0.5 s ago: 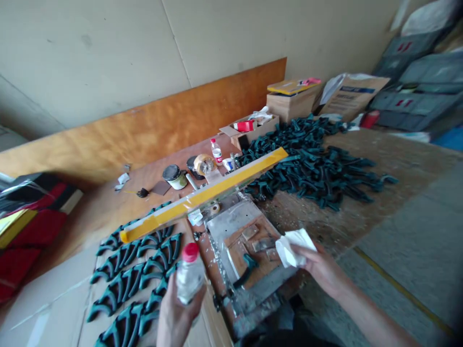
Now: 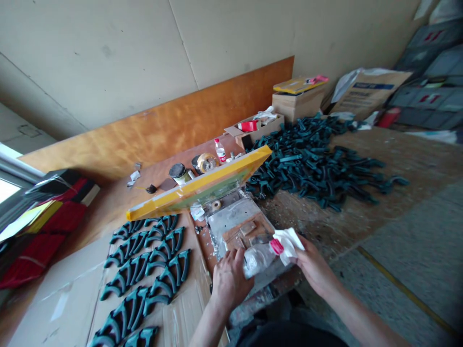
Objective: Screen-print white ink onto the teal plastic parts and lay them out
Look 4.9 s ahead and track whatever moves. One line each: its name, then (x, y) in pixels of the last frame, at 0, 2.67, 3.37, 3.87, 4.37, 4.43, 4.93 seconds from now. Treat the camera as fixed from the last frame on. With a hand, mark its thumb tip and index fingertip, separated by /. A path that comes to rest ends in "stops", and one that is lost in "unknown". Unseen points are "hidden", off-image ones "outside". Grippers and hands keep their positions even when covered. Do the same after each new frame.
clear bottle with red cap: (259, 258) (185, 192) stops
white wiping tissue: (289, 244) (289, 247) (272, 243) (273, 221) (282, 215) (285, 218) (287, 220)
teal plastic handle: (242, 262) (242, 262) (262, 247) (273, 243) (281, 242) (279, 240) (282, 234)
left hand: (247, 276)/(245, 256) (190, 217)/(190, 216) (269, 254)/(263, 249) (277, 252)/(270, 244) (285, 251)/(278, 240) (284, 250)/(277, 240) (287, 243)/(280, 233)
right hand: (284, 245)/(278, 235) (272, 241)/(276, 238) (282, 237)/(273, 236) (270, 214)/(270, 219) (276, 209)/(276, 213) (281, 214)/(279, 217) (288, 211)/(285, 215)

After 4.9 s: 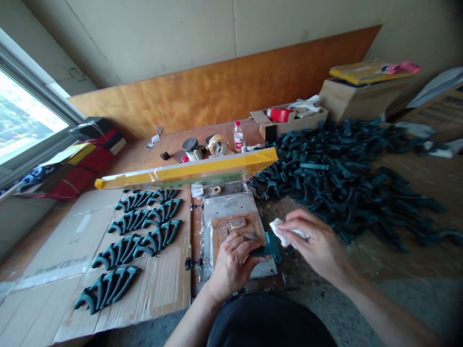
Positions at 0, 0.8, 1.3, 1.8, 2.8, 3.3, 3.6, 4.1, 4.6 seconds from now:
white wiping tissue: (280, 231) (243, 181) (233, 168) (233, 168) (233, 168) (233, 168) (233, 168) (233, 168) hidden
teal plastic handle: (265, 247) hidden hidden (254, 215) hidden hidden hidden hidden hidden
bunch of teal plastic handles: hidden hidden hidden hidden (351, 174) (352, 176) (341, 179) (324, 191) (297, 194)
right hand: (278, 228)/(275, 231) (260, 167)/(257, 167) (258, 180)/(259, 179) (270, 194)/(270, 194) (457, 212)/(454, 218) (370, 178)/(368, 179) (353, 184)/(353, 183) (334, 191)/(332, 186) (313, 191)/(311, 186)

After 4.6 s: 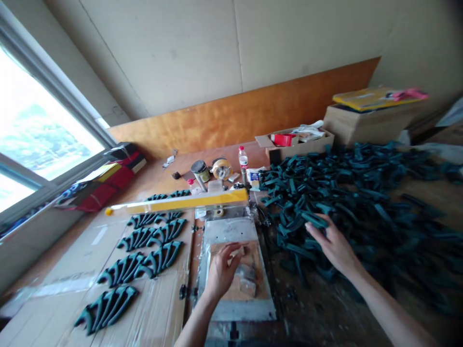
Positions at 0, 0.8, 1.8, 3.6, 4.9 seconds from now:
yellow-edged printing screen frame: (184, 203) (220, 192) (232, 266) (221, 190) (230, 266)
teal plastic handle: (315, 221) hidden hidden (165, 295) (146, 310)
left hand: (239, 254)/(243, 249) (140, 218)/(158, 218) (188, 277)/(190, 265) (171, 301)/(167, 311) (187, 277)/(189, 266)
right hand: (308, 225)/(309, 218) (219, 278)/(210, 263) (233, 271)/(232, 278) (292, 245)/(286, 242) (236, 269)/(234, 278)

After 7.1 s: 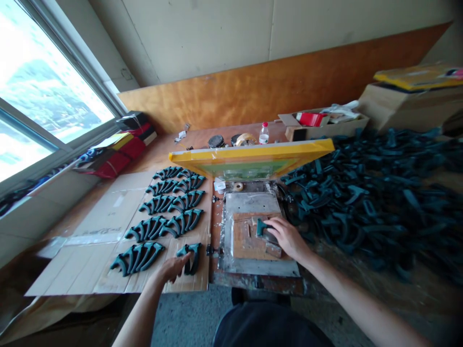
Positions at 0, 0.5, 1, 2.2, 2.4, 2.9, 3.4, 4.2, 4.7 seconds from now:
yellow-edged printing screen frame: (247, 161) (252, 165) (250, 233) (257, 179) (254, 162) (259, 160) (259, 160) (253, 232) (251, 232)
ink squeegee: hidden hidden (242, 207) (245, 163) hidden hidden hidden (249, 202) (254, 224)
teal plastic handle: (265, 227) (260, 228) hidden (261, 229) (257, 228) (172, 261) (173, 264) stops
left hand: (192, 258)/(184, 271) (174, 171)/(202, 169) (218, 240)/(214, 228) (184, 177)/(201, 181) (195, 182)/(206, 181) (176, 253)/(185, 266) (185, 233)/(184, 237) (216, 241)/(211, 231) (214, 241)/(212, 233)
right hand: (270, 228)/(264, 226) (270, 218)/(262, 214) (253, 210)/(250, 207) (275, 199)/(279, 202) (264, 227)/(269, 228) (313, 233)/(302, 230) (263, 230)/(258, 227) (254, 205)/(250, 197) (263, 230)/(258, 235)

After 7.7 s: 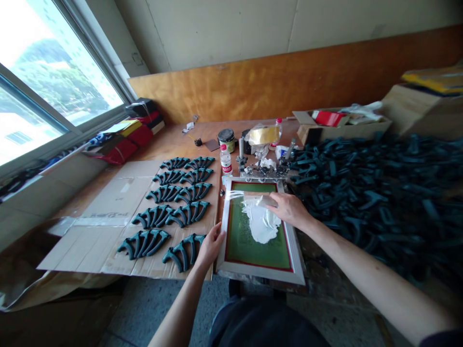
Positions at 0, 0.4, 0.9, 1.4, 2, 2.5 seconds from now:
yellow-edged printing screen frame: (258, 229) (257, 229) (256, 228) (265, 201) (276, 157) (276, 157)
ink squeegee: (266, 201) (266, 232) (269, 235) (267, 172) hidden hidden
teal plastic handle: hidden hidden hidden (269, 232) (222, 245) (154, 272)
left hand: (224, 232)/(221, 224) (224, 232)/(223, 226) (224, 231)/(224, 227) (200, 187)/(217, 191) (235, 240)/(242, 248) (168, 266)/(172, 279)
right hand: (268, 205)/(270, 202) (276, 235)/(270, 238) (277, 239)/(266, 239) (295, 180)/(293, 178) (240, 241)/(243, 244) (199, 263)/(196, 255)

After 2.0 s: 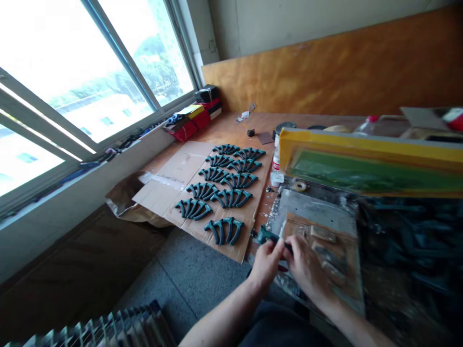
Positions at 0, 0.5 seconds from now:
teal plastic handle: (271, 239) (200, 234)
left hand: (282, 240)/(285, 251) (208, 234)/(209, 245)
right hand: (285, 243)/(288, 247) (234, 244)/(232, 236)

